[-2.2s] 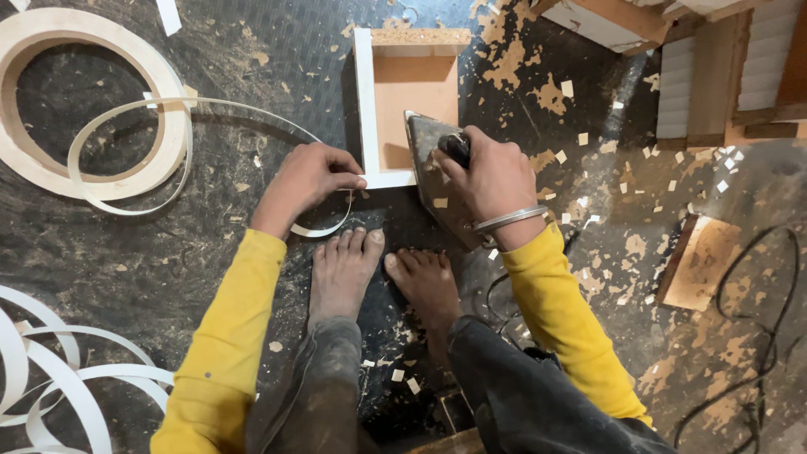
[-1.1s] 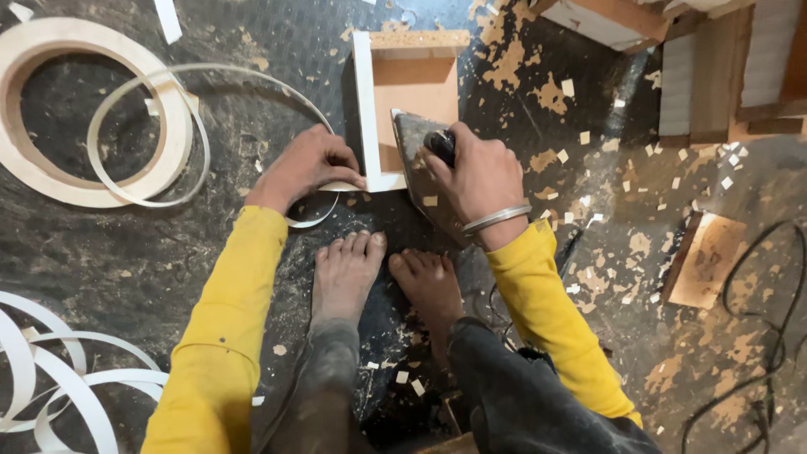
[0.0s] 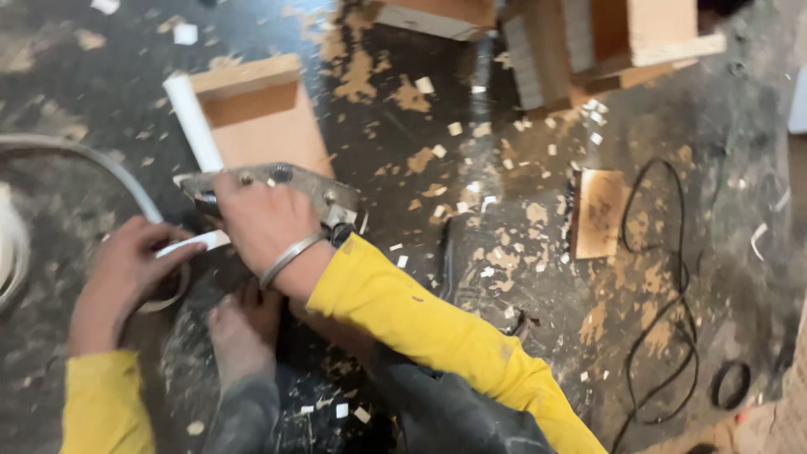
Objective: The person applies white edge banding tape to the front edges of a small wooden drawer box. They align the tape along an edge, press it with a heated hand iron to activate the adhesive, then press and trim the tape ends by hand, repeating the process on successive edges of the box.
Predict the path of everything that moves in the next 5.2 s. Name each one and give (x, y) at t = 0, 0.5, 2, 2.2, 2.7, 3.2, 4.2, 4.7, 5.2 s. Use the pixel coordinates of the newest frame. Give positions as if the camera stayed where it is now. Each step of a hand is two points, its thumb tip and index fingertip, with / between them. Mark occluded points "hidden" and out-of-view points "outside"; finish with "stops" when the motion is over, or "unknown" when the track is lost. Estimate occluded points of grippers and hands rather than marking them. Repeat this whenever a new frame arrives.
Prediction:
metal hand iron with black handle: (267, 195) (483, 222) (585, 217) stops
white edge banding tape strip: (88, 154) (129, 204) (73, 177) (80, 180) (81, 182) (64, 175) (67, 174) (65, 171) (64, 167)
left hand: (197, 249)/(189, 240) (215, 242)/(201, 239) (269, 241)/(259, 216) (270, 236)/(259, 217) (268, 234)/(259, 216) (267, 227)/(257, 207) (267, 228)/(258, 204) (272, 229)/(258, 205) (285, 147)/(250, 119)
right hand: (233, 213)/(250, 195) (323, 313)/(304, 302) (325, 224)/(311, 197) (324, 217)/(313, 199) (320, 189)/(318, 151) (278, 173)/(285, 129) (342, 155)/(339, 124) (391, 154)/(389, 128) (316, 133)/(338, 104)

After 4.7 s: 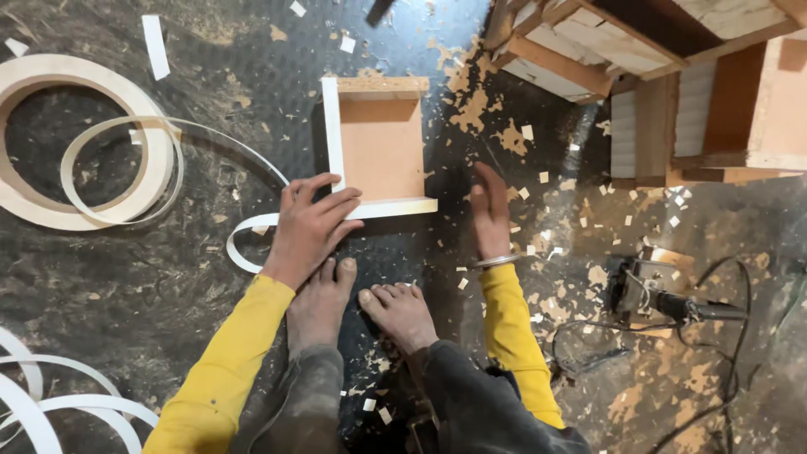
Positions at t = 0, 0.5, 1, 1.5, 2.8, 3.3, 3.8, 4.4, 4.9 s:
small wooden drawer box: (377, 148) (379, 129) (376, 146) (374, 147) (374, 145) stops
left hand: (359, 226)/(355, 202) (391, 159)/(372, 129) (321, 142)/(312, 121) (342, 148)/(318, 123) (318, 139)/(325, 127) (336, 212)/(325, 207) (332, 203)/(322, 197) (324, 205)/(326, 207) (325, 190)/(328, 192)
right hand: (477, 188)/(481, 164) (416, 153)/(441, 133) (457, 143)/(441, 121) (431, 208)/(433, 209) (386, 155)/(396, 137) (375, 218)/(361, 192) (355, 244)/(344, 213) (348, 243)/(340, 205) (356, 235)/(345, 199)

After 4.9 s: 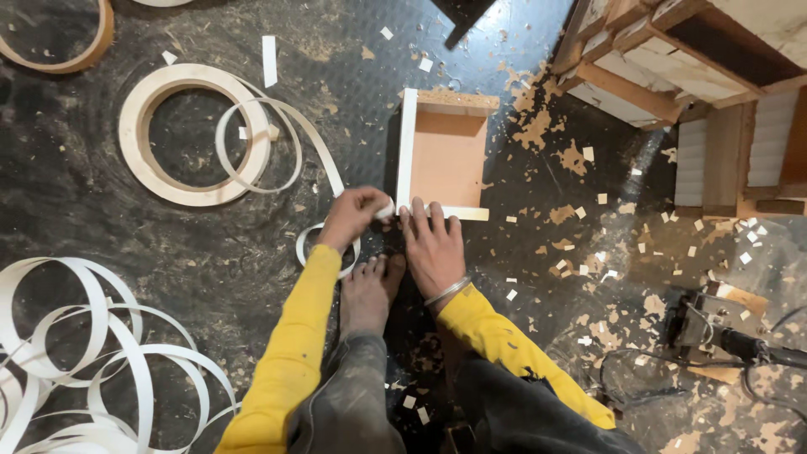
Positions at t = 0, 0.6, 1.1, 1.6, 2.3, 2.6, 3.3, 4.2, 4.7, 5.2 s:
small wooden drawer box: (445, 154) (445, 145) (442, 154) (439, 157) (432, 159) (436, 158) (432, 164) (435, 163) (419, 142) (427, 154)
metal hand iron with black handle: (719, 334) (719, 334) (719, 334) (719, 334) (734, 335) (583, 275) (551, 269) (725, 332) stops
white edge banding tape strip: (309, 130) (338, 172) stops
left hand: (387, 197)/(389, 200) (418, 157)/(392, 132) (408, 156)/(391, 148) (357, 220)/(357, 197) (407, 230)/(417, 210) (407, 230)/(413, 202) (405, 237)/(397, 191) (442, 206)/(437, 184) (383, 173)/(359, 151) (389, 165)/(376, 156)
right hand: (413, 240)/(407, 206) (444, 175)/(467, 144) (489, 170)/(508, 148) (589, 245)/(599, 226) (426, 336)/(417, 320) (458, 297)/(455, 279) (552, 263)/(572, 252) (445, 343)/(450, 308) (399, 189)/(408, 163) (546, 202)/(540, 185)

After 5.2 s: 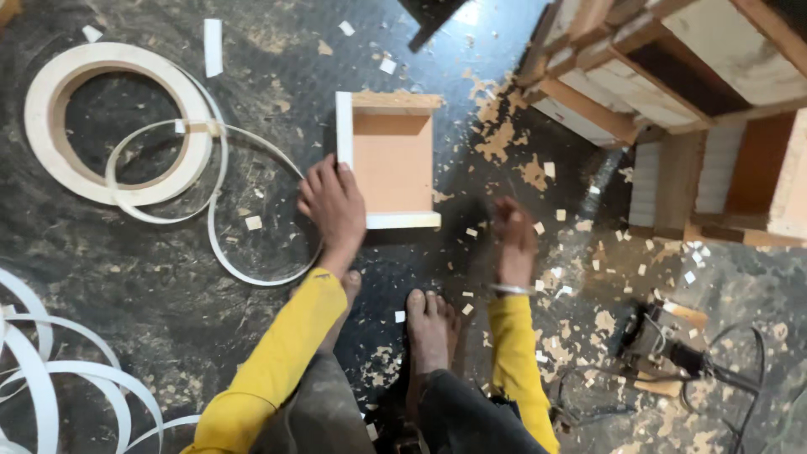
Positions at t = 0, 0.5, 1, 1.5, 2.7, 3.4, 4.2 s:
small wooden drawer box: (388, 159) (395, 146) (388, 180) (413, 168) stops
metal hand iron with black handle: (664, 348) (664, 348) (664, 348) (664, 348) (664, 348) (664, 348) (680, 362)
white edge banding tape strip: (271, 148) (268, 128) (303, 146) (285, 147) (258, 174) (254, 206) (272, 220)
left hand: (348, 168)/(335, 157) (278, 211)/(285, 183) (241, 284)/(236, 276) (372, 195)/(362, 184) (383, 239)/(389, 225) (406, 242)/(410, 228) (397, 244)/(396, 231)
right hand: (507, 214)/(502, 196) (366, 191)/(369, 167) (378, 256)/(382, 222) (457, 254)/(464, 214) (412, 249)/(412, 234) (492, 256)/(500, 245) (368, 332)/(358, 313)

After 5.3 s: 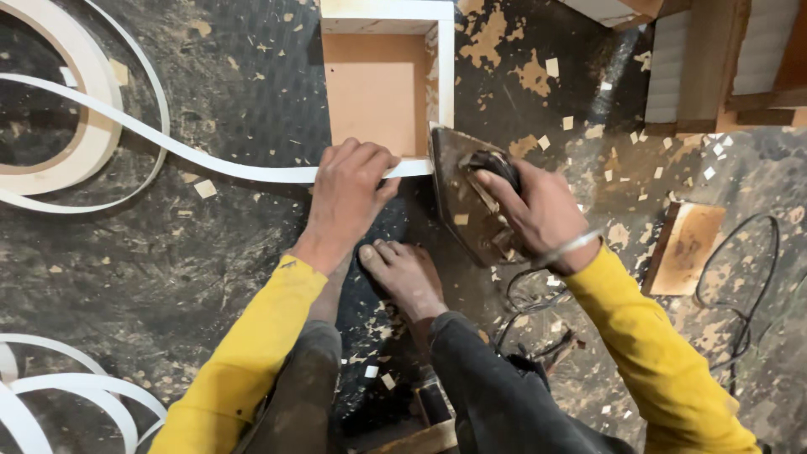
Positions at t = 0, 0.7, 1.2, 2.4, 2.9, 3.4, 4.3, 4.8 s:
metal hand iron with black handle: (479, 192) (436, 177) (402, 172) (411, 173) (409, 170) (373, 165) (463, 187) (438, 182)
white edge banding tape strip: (189, 153) (162, 146) (159, 139) (147, 178) (142, 221) (175, 153) (166, 168) (166, 168)
left hand: (394, 183)/(393, 165) (356, 180)/(350, 164) (346, 184)/(346, 159) (332, 169)/(323, 163) (334, 168)/(329, 169) (270, 170)/(263, 176) (347, 183)/(347, 164) (343, 181)/(349, 159)
right hand: (490, 184)/(498, 181) (426, 170)/(448, 164) (383, 166)/(411, 159) (396, 163)/(423, 160) (398, 160)/(423, 162) (348, 162)/(388, 153) (467, 176)/(482, 172) (433, 180)/(453, 169)

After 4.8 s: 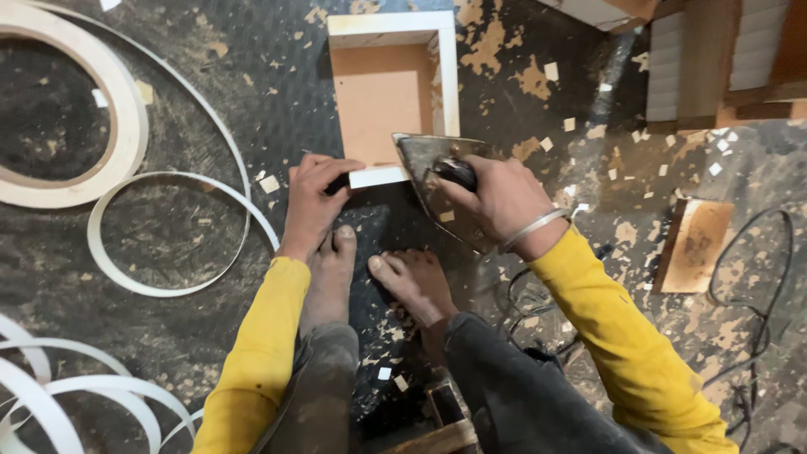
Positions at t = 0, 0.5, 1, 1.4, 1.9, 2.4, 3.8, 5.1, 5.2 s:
small wooden drawer box: (393, 95) (393, 98) (397, 102) (397, 101) (396, 102) (379, 85) (379, 104) (373, 100) (373, 101)
metal hand iron with black handle: (445, 187) (391, 180) (601, 246) (709, 269) (703, 259) stops
left hand: (353, 188)/(358, 167) (343, 191)/(340, 171) (376, 193)/(372, 167) (368, 198)/(362, 175) (373, 191)/(369, 171) (337, 120)/(334, 106) (346, 108)/(347, 130) (394, 111)/(386, 111) (403, 108)/(393, 105)
right hand: (439, 183)/(459, 173) (381, 206)/(410, 192) (376, 294)/(360, 284) (377, 299)/(362, 286) (384, 273)/(371, 254) (366, 148)/(380, 105) (459, 279)/(433, 254) (442, 104)/(447, 82) (437, 119)/(441, 97)

